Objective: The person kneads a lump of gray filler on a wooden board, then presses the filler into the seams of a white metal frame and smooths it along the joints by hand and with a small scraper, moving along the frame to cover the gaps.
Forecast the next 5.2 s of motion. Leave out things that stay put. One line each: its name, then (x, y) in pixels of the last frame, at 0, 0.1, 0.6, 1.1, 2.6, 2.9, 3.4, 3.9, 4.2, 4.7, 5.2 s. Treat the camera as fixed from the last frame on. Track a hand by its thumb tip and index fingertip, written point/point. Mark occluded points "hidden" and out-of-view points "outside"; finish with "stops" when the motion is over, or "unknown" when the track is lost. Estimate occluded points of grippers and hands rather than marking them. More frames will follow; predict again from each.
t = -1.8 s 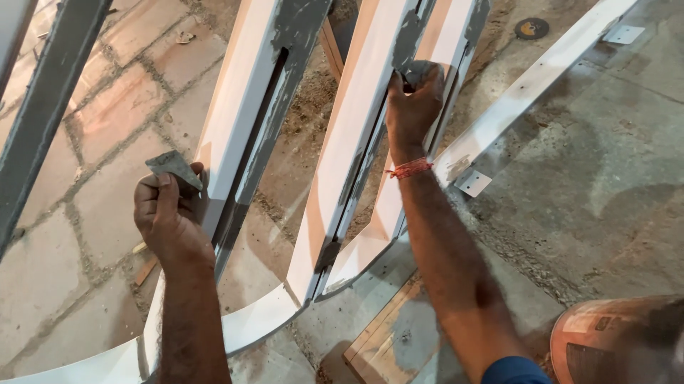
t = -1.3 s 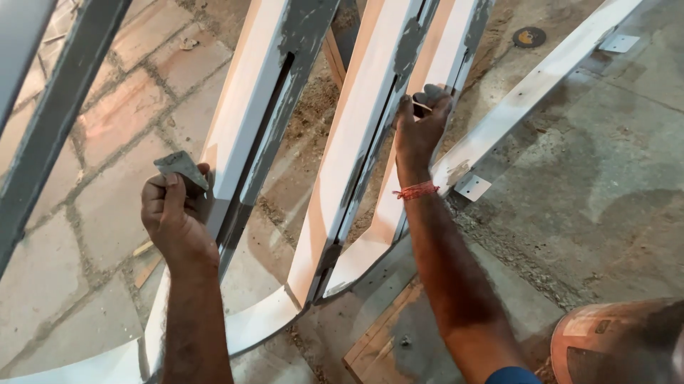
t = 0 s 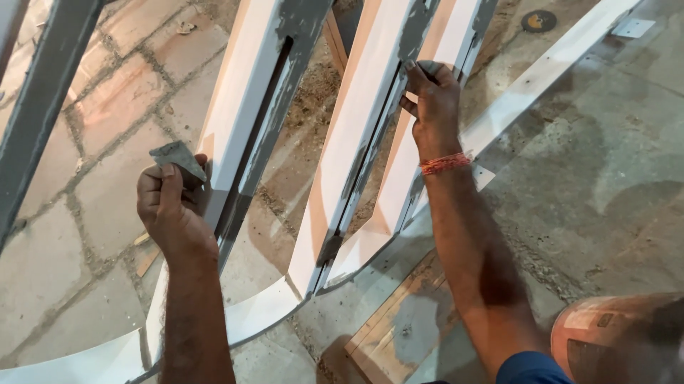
larger flat metal scraper: (178, 161) (181, 160) (183, 158) (182, 160) (178, 158) (181, 160) (181, 156) (181, 153) (174, 151) (265, 215) (400, 285)
small filler-coated scraper: (423, 70) (424, 70) (442, 85) (428, 61) hidden hidden hidden hidden hidden (449, 279) (427, 266)
left hand: (168, 165)/(177, 171) (169, 165)/(176, 171) (172, 164)/(178, 169) (170, 164)/(178, 168) (166, 163)/(173, 168) (168, 164)/(177, 170) (171, 160)/(178, 166) (171, 157)/(177, 162) (163, 157)/(168, 161) (255, 222)/(262, 227) (401, 267)/(407, 270)
right hand: (410, 66)/(417, 69) (411, 64)/(418, 70) (422, 78)/(431, 80) (405, 64)/(424, 57) (434, 89)/(410, 66) (424, 111)/(395, 105) (441, 85)/(421, 67) (424, 109)/(401, 81) (420, 131)/(398, 107) (449, 286)/(444, 280) (425, 273)/(427, 252)

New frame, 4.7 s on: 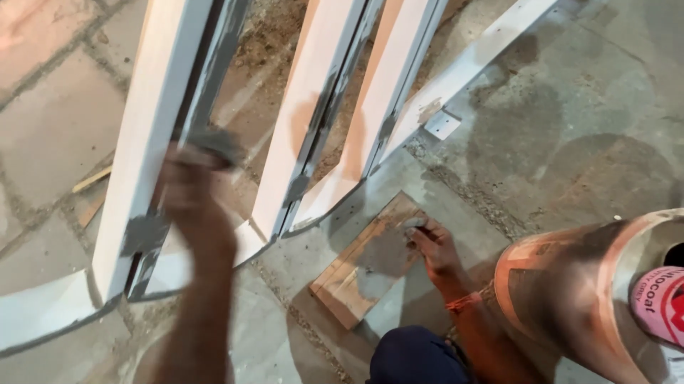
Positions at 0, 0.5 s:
larger flat metal scraper: (214, 149) (364, 228)
small filler-coated scraper: (414, 225) (391, 206)
left hand: (202, 156)/(212, 164) (365, 208)/(371, 212)
right hand: (413, 232)/(409, 227) (389, 213)/(392, 193)

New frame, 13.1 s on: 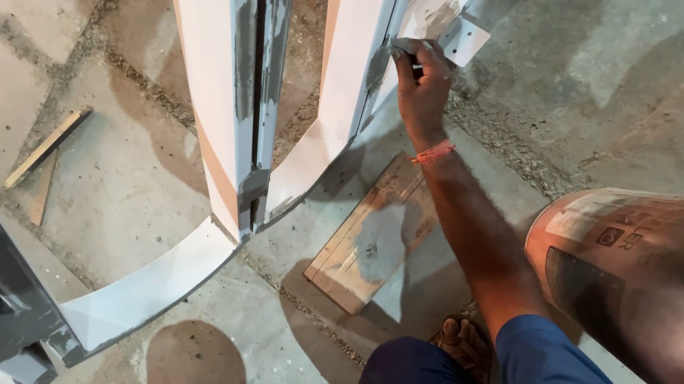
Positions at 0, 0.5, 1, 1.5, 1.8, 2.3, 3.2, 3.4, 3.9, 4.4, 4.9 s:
larger flat metal scraper: hidden hidden outside (166, 281) (204, 322) (201, 372) (234, 343) (239, 343) outside hidden hidden
small filler-coated scraper: (404, 49) (413, 112) (370, 230) (323, 243) (213, 301) (212, 336) (241, 311) (252, 286) (261, 258) (161, 92) outside
right hand: (398, 51)/(400, 48) (403, 122)/(401, 123) (366, 239)/(362, 234) (330, 257)/(317, 242) (218, 325)/(210, 312) (215, 346)/(207, 329) (225, 319)/(234, 309) (246, 293)/(253, 286) (262, 265)/(254, 254) (165, 106)/(148, 87) outside

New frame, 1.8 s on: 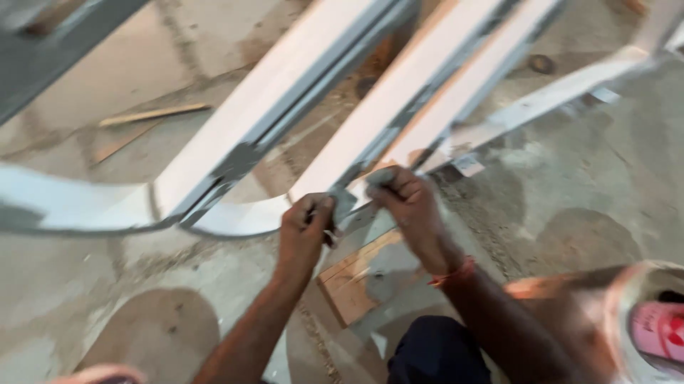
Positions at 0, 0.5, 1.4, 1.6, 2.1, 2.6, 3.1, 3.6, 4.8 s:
larger flat metal scraper: (340, 204) (324, 231) (326, 241) (326, 245) (278, 141) outside outside outside outside
small filler-coated scraper: (379, 178) (344, 211) (342, 222) (342, 220) (369, 197) (439, 79) (490, 38) outside outside
left hand: (328, 201)/(334, 206) (325, 228)/(333, 230) (320, 237)/(328, 241) (321, 240)/(329, 247) (260, 143)/(263, 152) outside outside outside outside
right hand: (371, 194)/(369, 186) (344, 217)/(342, 207) (332, 221)/(335, 221) (338, 221)/(339, 223) (368, 201)/(364, 194) (441, 83)/(433, 76) (492, 38)/(485, 31) outside outside

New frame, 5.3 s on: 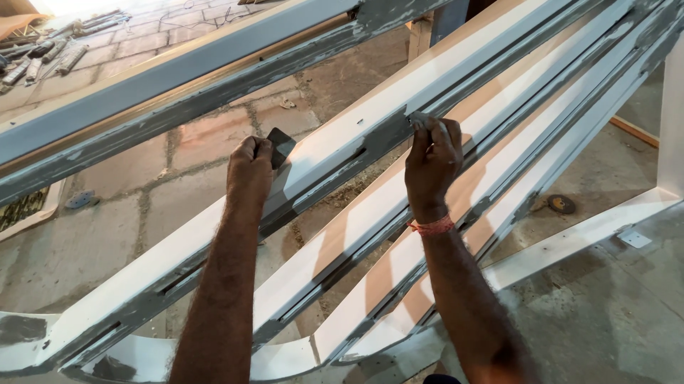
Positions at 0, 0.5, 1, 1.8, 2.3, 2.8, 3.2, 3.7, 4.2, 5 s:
small filler-coated scraper: (420, 121) (417, 123) (421, 142) (430, 123) (428, 127) (452, 112) (441, 126) (428, 128) (435, 125) (429, 117)
right hand: (419, 122)/(420, 118) (411, 131)/(414, 122) (407, 149)/(412, 140) (440, 149)/(438, 129) (443, 141)/(428, 109) (457, 130)/(457, 121) (433, 156)/(437, 135) (439, 142)/(444, 112) (436, 124)/(436, 129) (426, 125)/(426, 121)

